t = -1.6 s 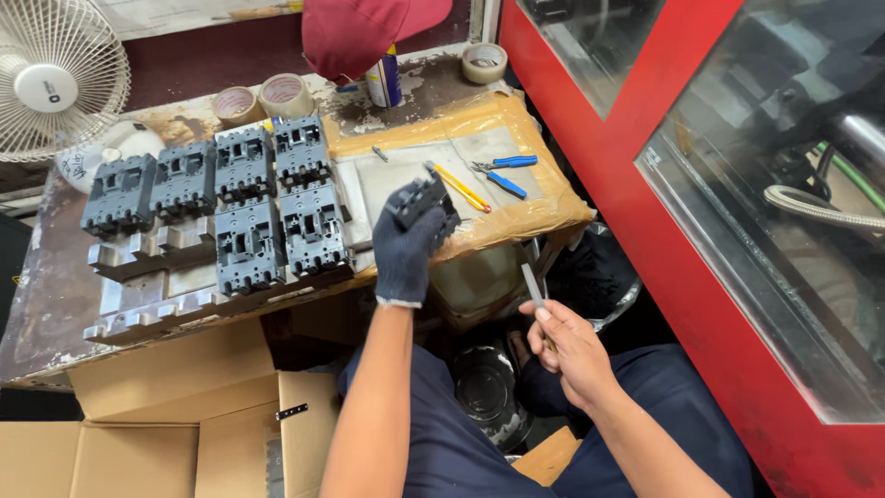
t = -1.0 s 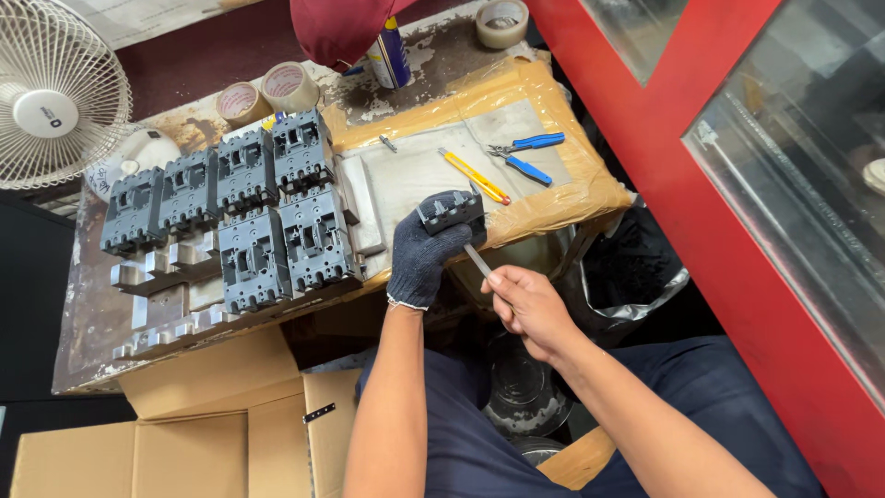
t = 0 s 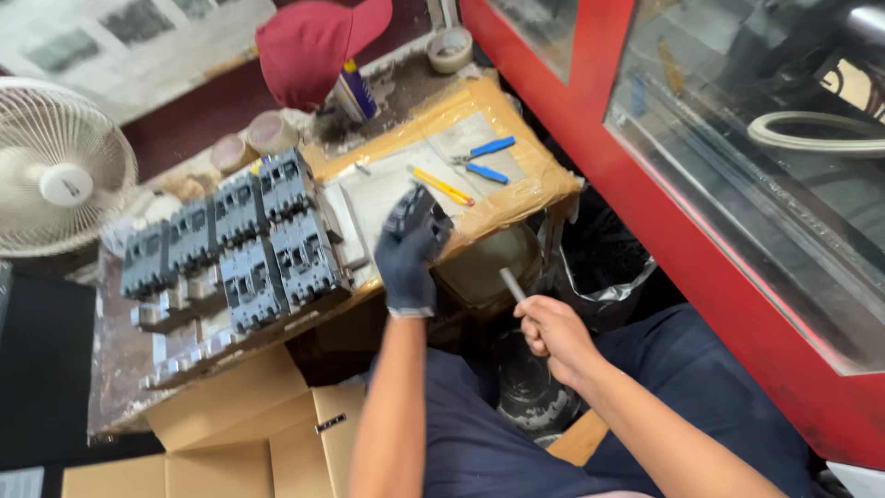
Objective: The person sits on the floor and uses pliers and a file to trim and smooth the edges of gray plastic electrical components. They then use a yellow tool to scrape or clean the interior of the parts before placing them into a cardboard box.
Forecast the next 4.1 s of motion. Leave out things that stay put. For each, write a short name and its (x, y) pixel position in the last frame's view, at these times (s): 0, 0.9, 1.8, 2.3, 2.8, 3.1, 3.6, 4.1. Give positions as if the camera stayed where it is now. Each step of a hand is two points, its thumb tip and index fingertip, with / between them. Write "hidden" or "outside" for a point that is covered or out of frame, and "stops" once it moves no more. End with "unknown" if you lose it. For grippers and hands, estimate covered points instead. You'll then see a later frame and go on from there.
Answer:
gray plastic breaker housing: (418, 214) (435, 245) (410, 214) (416, 219) (421, 264) (518, 348) (511, 316) (497, 331)
flat metal file: (520, 297) (581, 266) (433, 238) (453, 266) (522, 291) (452, 260) (407, 220) (407, 220)
yellow utility knife: (441, 185) (441, 185) (441, 185) (441, 185) (441, 185) (441, 185) (449, 197) (553, 356)
left hand: (429, 236)/(419, 201) (454, 259)/(439, 224) (422, 226)/(415, 202) (426, 231)/(413, 200) (429, 267)/(422, 248) (521, 362)/(515, 341) (516, 327)/(493, 295) (475, 307)/(490, 300)
right hand: (527, 306)/(522, 315) (579, 281)/(570, 289) (433, 247)/(436, 265) (455, 268)/(461, 286) (528, 304)/(525, 315) (465, 269)/(466, 258) (450, 206)/(447, 189) (548, 359)/(544, 353)

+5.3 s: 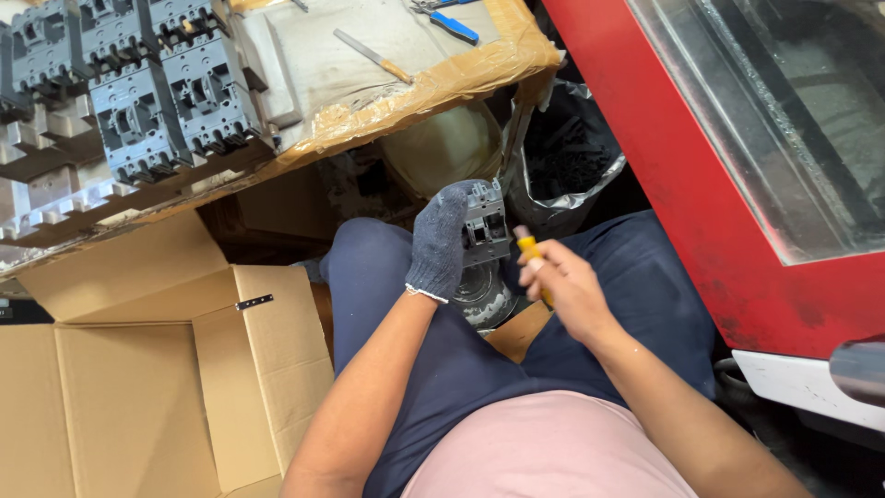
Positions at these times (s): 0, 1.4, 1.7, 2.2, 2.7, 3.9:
gray plastic breaker housing: (481, 224) (454, 213) (463, 219) (460, 222) (448, 230) (428, 211)
yellow utility knife: (536, 266) (492, 259) (485, 254) (495, 269) (480, 279) (469, 292)
left hand: (461, 191)/(483, 187) (427, 206)/(450, 160) (448, 219)/(456, 166) (423, 201)/(454, 162) (409, 194)/(438, 175) (388, 190)/(422, 170)
right hand: (532, 262)/(523, 264) (489, 270)/(507, 275) (483, 263)/(500, 272) (495, 277)/(498, 266) (474, 284)/(473, 276) (457, 296)/(459, 284)

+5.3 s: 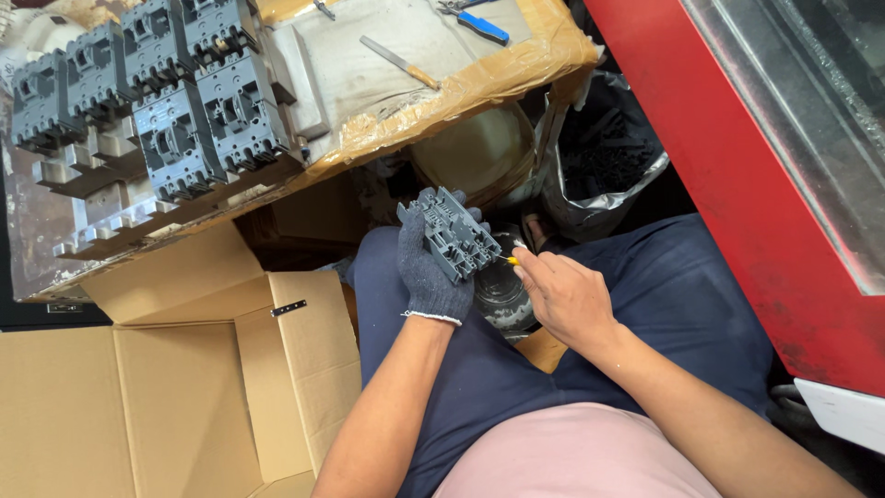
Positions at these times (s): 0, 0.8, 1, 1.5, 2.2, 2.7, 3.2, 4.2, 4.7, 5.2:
gray plastic breaker housing: (455, 235) (456, 226) (457, 232) (481, 235) (489, 244) (525, 270) (491, 247) (473, 248) (474, 252) (463, 245)
yellow utility knife: (520, 263) (543, 261) (545, 274) (511, 268) (546, 259) (596, 229) (524, 281) (529, 296) (517, 304) (510, 319)
left hand: (413, 211)/(437, 190) (410, 211)/(447, 177) (407, 215)/(443, 172) (460, 237)/(467, 177) (417, 220)/(483, 181) (510, 254)/(546, 233) (452, 234)/(490, 194) (430, 220)/(461, 184) (439, 222)/(461, 192) (427, 218)/(445, 189)
right hand: (518, 270)/(516, 251) (539, 267)/(523, 258) (547, 281)/(525, 260) (507, 279)/(529, 285) (522, 276)/(531, 252) (566, 248)/(567, 223) (525, 292)/(537, 294) (528, 301)/(526, 291) (513, 310)/(513, 300) (512, 326)/(500, 315)

